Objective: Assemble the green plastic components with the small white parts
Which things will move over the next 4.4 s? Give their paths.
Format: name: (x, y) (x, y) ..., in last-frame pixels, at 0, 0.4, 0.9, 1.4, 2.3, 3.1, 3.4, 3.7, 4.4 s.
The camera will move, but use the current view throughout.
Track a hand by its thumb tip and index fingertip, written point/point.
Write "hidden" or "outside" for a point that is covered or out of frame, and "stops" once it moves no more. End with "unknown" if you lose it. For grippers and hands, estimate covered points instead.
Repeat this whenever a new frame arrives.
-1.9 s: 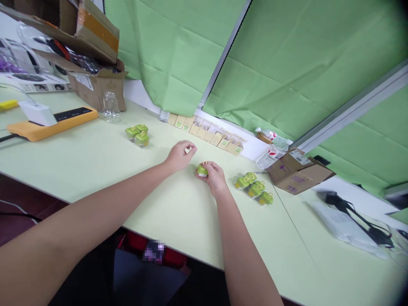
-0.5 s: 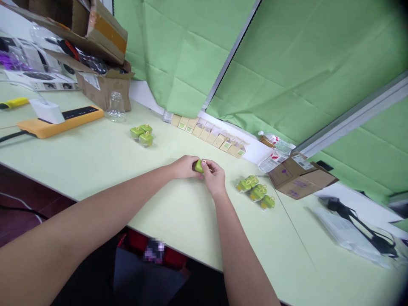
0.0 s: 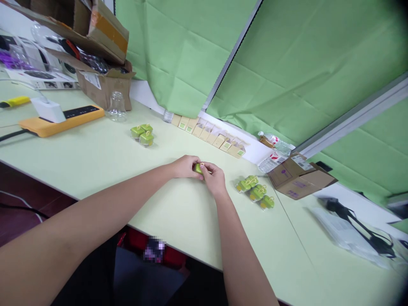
green plastic component: (199, 168) (199, 168) (199, 169) (227, 185) (240, 184) stops
green plastic component: (147, 139) (147, 139) (147, 139) (147, 139) (144, 138) (195, 167) (195, 166) (199, 167) (210, 167)
left hand: (202, 179)/(200, 169) (203, 175)/(202, 169) (203, 174)/(202, 168) (202, 170)/(201, 166) (168, 141)/(169, 135) (203, 148)/(203, 150) (198, 172)/(206, 163) (201, 178)/(206, 165) (192, 157)/(196, 144)
right hand: (201, 165)/(199, 164) (201, 165)/(200, 166) (201, 165)/(200, 167) (233, 182)/(232, 185) (211, 163)/(208, 164) (198, 167)/(200, 163) (199, 167)/(198, 165) (204, 163)/(203, 165) (207, 167)/(209, 166)

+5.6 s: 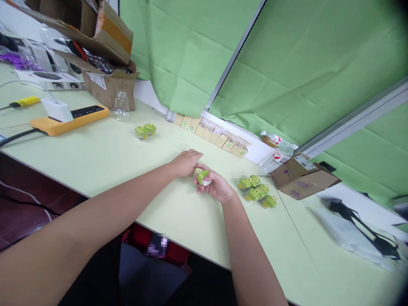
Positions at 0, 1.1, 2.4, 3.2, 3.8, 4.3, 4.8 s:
green plastic component: (202, 177) (201, 179) (201, 178) (201, 178) (201, 179) (211, 165) (208, 165)
left hand: (194, 166)/(203, 160) (192, 167)/(198, 167) (192, 164)/(205, 152) (192, 165)/(203, 149) (197, 167)/(196, 166) (208, 165)/(211, 159) (204, 171)/(214, 166)
right hand: (204, 179)/(195, 167) (203, 184)/(194, 169) (203, 184)/(194, 166) (202, 184)/(193, 166) (203, 183)/(194, 167) (204, 169)/(206, 165) (203, 166)/(203, 164)

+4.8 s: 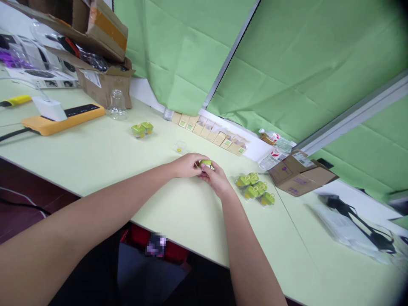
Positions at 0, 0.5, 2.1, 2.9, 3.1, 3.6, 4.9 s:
left hand: (201, 170)/(212, 164) (201, 170)/(212, 160) (202, 169)/(204, 161) (205, 157)/(204, 158) (208, 156)/(205, 157) (209, 160)/(205, 160) (206, 167)/(203, 165)
right hand: (201, 164)/(201, 162) (200, 163)/(201, 165) (212, 165)/(215, 161) (205, 163)/(204, 162) (206, 160)/(209, 160) (209, 159)/(212, 159) (206, 165)/(206, 166)

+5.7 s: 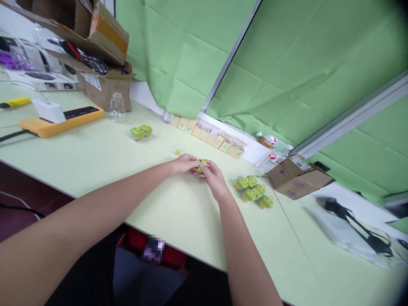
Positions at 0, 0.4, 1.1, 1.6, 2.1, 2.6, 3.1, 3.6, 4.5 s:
green plastic component: (201, 166) (202, 168) (200, 172) (198, 172) stops
left hand: (203, 166)/(199, 168) (200, 165)/(198, 166) (198, 163)/(194, 162) (206, 164)/(204, 165) (198, 180)/(204, 175) (196, 179)/(199, 172) (195, 179)/(206, 171) (198, 179)/(205, 172) (199, 182)/(202, 179)
right hand: (201, 164)/(201, 162) (204, 167)/(203, 162) (198, 173)/(202, 165) (206, 166)/(204, 161) (213, 167)/(214, 166) (209, 169)/(208, 166) (203, 175)/(196, 175) (202, 173)/(198, 174) (202, 177)/(198, 179)

